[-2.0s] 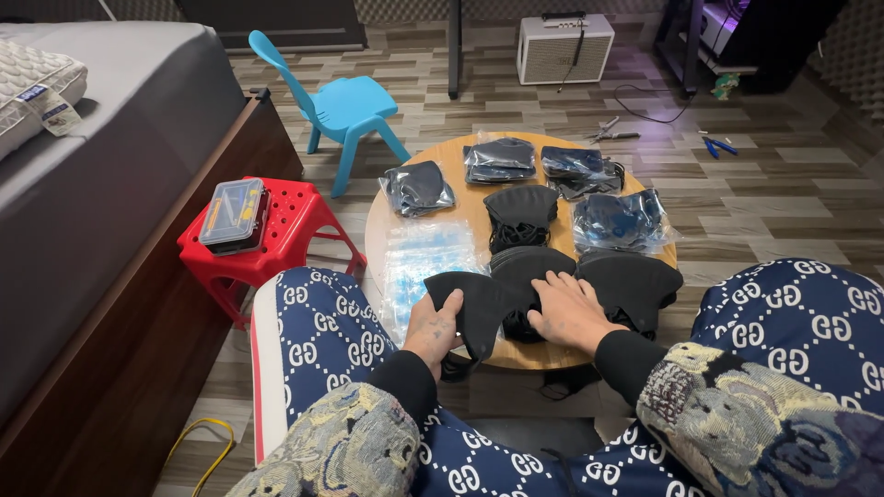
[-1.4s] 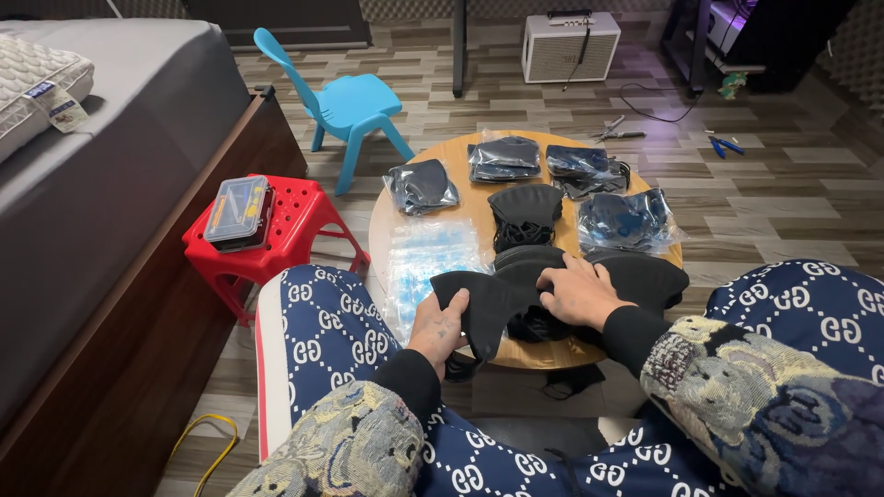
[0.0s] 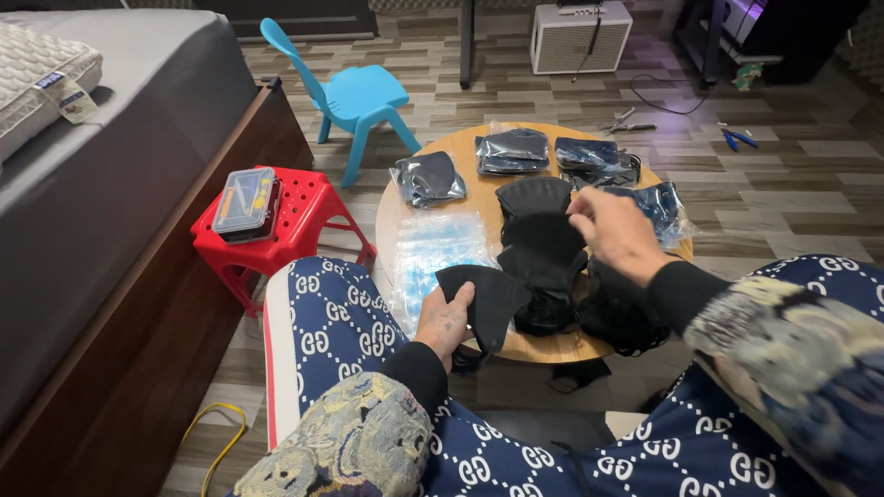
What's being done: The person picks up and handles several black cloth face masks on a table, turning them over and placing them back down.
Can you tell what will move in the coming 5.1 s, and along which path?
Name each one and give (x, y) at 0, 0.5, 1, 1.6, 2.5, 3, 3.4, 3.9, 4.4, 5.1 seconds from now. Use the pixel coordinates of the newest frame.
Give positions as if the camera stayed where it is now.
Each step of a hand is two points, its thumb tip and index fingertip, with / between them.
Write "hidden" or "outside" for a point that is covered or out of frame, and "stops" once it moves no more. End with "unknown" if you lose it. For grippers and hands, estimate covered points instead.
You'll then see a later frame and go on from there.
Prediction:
stack of black face masks: (489, 300) (485, 307) (508, 304) (518, 300) (486, 297) (498, 300) (498, 301) (483, 288) (498, 283) (517, 302)
black cloth face mask: (543, 248) (504, 295) (516, 297) hidden hidden hidden hidden hidden hidden hidden
black cloth face mask: hidden hidden hidden hidden (532, 263) (532, 263) (536, 259) (569, 246) (510, 316) (521, 305)
left hand: (474, 277)/(460, 282) (489, 281)/(481, 284) (474, 256)/(501, 279) (469, 245)/(488, 241) (473, 277)/(467, 286) (479, 279)/(470, 286) (480, 280)/(470, 287) (469, 268)/(458, 276) (495, 282)/(486, 284) (485, 250)/(504, 278)
right hand: (575, 223)/(573, 219) (537, 281)/(537, 278) (549, 283)/(552, 284) (543, 273)/(535, 296) (546, 266)/(547, 264) (551, 272)/(557, 235) (557, 255)/(565, 233) (604, 222)/(599, 216) (546, 295)/(545, 288) (554, 285)/(558, 283)

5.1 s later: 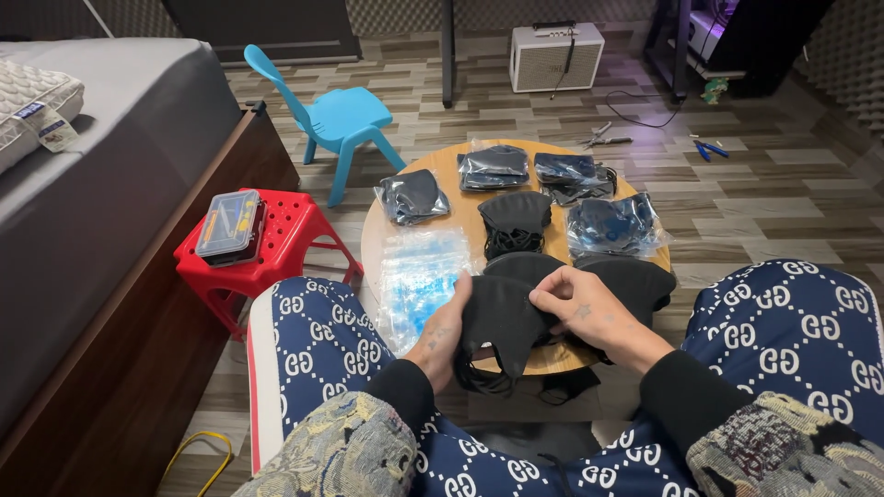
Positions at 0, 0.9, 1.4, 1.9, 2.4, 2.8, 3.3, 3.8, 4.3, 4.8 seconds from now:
stack of black face masks: (497, 315) (509, 314) (496, 310) (467, 309) (467, 312) (470, 315) (468, 312) (478, 318) (493, 318) (506, 318)
black cloth face mask: (522, 265) (522, 265) (522, 265) (522, 265) (522, 265) (522, 265) (513, 265) (483, 312) (500, 313) hidden
left hand: (464, 265)/(485, 292) (465, 270)/(485, 270) (480, 289)/(481, 300) (449, 286)/(441, 294) (452, 290)/(445, 297) (454, 292)/(447, 300) (451, 290)/(442, 297) (459, 286)/(452, 295) (461, 270)/(479, 289) (475, 278)/(483, 295)
right hand: (533, 297)/(537, 295) (531, 286)/(519, 311) (516, 272)/(516, 290) (520, 315)/(522, 290) (533, 297)/(535, 264) (535, 295)/(540, 261) (544, 245)/(543, 235) (519, 289)/(514, 290) (528, 299)/(536, 295) (524, 285)/(524, 305)

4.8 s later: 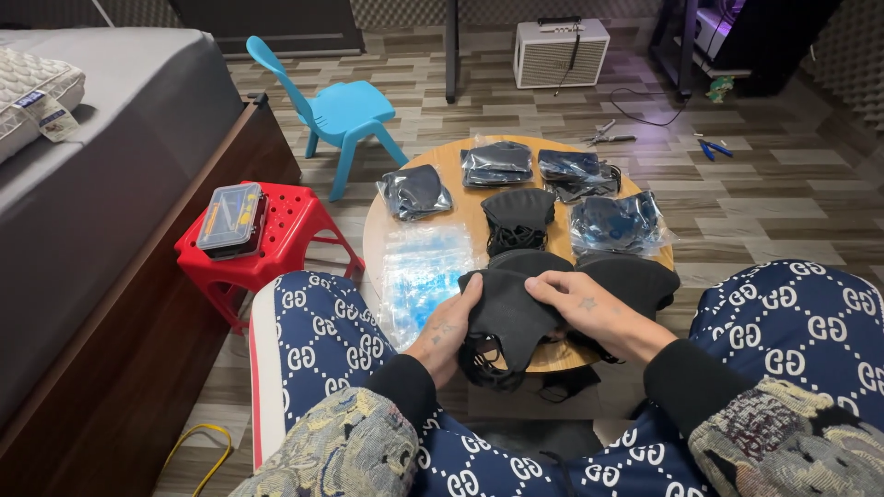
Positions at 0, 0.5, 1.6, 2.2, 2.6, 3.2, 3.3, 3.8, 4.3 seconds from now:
stack of black face masks: (508, 313) (507, 312) (478, 310) (481, 312) (479, 313) (478, 307) (478, 303) (483, 299) (500, 311)
black cloth face mask: (530, 262) (530, 262) (530, 262) (530, 262) (530, 262) (536, 248) (556, 249) (503, 317) (514, 314)
left hand: (479, 273)/(485, 290) (464, 264)/(485, 264) (459, 291)/(452, 297) (463, 290)/(454, 297) (466, 290)/(454, 299) (460, 286)/(453, 296) (456, 284)/(451, 293) (481, 282)/(471, 286) (490, 275)/(489, 290)
right hand: (527, 281)/(526, 301) (529, 282)/(520, 310) (527, 305)/(532, 275) (542, 293)/(545, 259) (544, 277)/(549, 248) (566, 223)/(562, 216) (593, 224)/(588, 217) (536, 293)/(530, 290) (537, 298)/(545, 296)

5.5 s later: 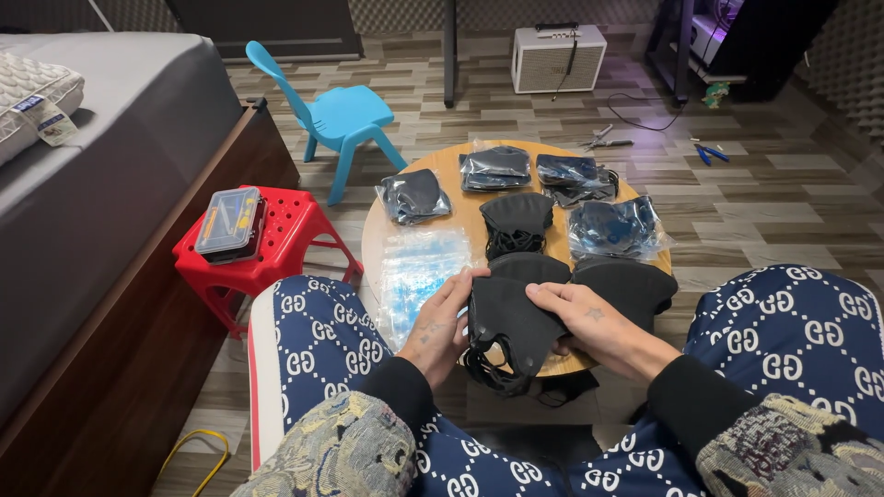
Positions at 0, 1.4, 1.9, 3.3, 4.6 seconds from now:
stack of black face masks: (511, 319) (467, 309) (469, 311) (484, 313) (514, 317)
black cloth face mask: (529, 266) (529, 266) (529, 266) (495, 319) hidden
left hand: (466, 274)/(486, 275) (450, 289)/(442, 300) (453, 292)/(442, 303) (476, 287)/(468, 295) (468, 267)/(483, 259)
right hand: (529, 287)/(518, 312) (521, 329)/(529, 297) (533, 307)/(537, 290) (532, 299)/(527, 291) (539, 290)/(527, 309)

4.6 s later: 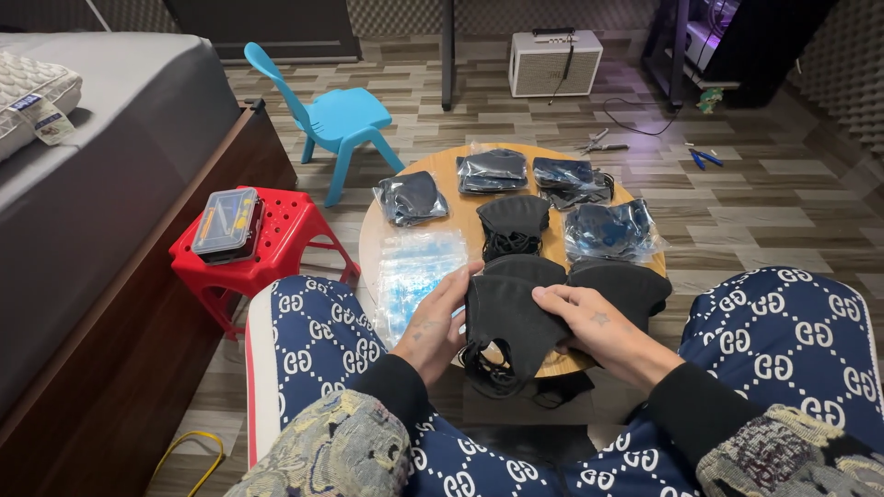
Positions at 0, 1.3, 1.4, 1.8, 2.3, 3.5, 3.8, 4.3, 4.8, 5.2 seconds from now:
stack of black face masks: (511, 318) (498, 311) (471, 307) (457, 306) (458, 306) (465, 306) (468, 300) (491, 315) (500, 318) (511, 318)
black cloth face mask: (526, 266) (526, 266) (526, 266) (526, 266) (526, 266) (527, 261) (564, 280) (505, 312) (510, 317) hidden
left hand: (466, 268)/(481, 260) (486, 298)/(486, 311) (454, 290)/(449, 304) (441, 290)/(433, 298) (442, 290)/(432, 300) (449, 291)/(440, 300) (453, 287)/(445, 297) (486, 292)/(484, 301) (482, 284)/(482, 304) (483, 268)/(498, 292)
right hand: (536, 290)/(524, 310) (513, 274)/(509, 282) (518, 276)/(517, 287) (521, 315)/(527, 285) (520, 323)/(525, 296) (558, 246)/(556, 239) (594, 256)/(586, 254) (532, 298)/(537, 291) (530, 298)/(541, 286) (535, 282)/(530, 298)

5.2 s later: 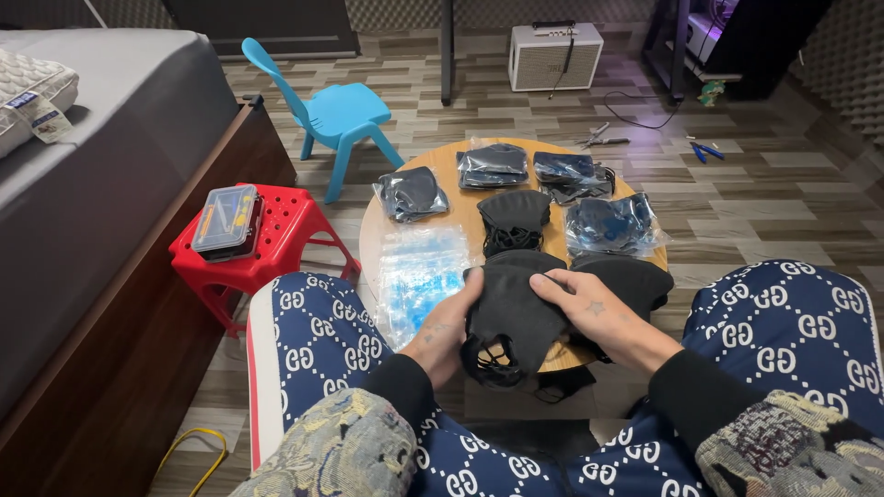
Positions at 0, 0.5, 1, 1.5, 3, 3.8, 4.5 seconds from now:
stack of black face masks: (511, 313) (514, 313) (522, 326) (533, 313) (554, 314) (570, 284) (601, 252)
clear plastic bag: (420, 273) (420, 273) (420, 273) (420, 273) (442, 286) (482, 256) (532, 290)
left hand: (483, 264)/(497, 287) (466, 264)/(492, 263) (498, 293)/(495, 290) (499, 293)/(495, 297) (411, 269)/(396, 259) (459, 233)/(435, 234) (514, 276)/(500, 264)
right hand: (534, 277)/(530, 293) (534, 280)/(526, 313) (530, 285)/(532, 307) (534, 301)/(538, 312) (557, 303)/(561, 316) (573, 264)/(578, 273) (586, 247)/(592, 250)

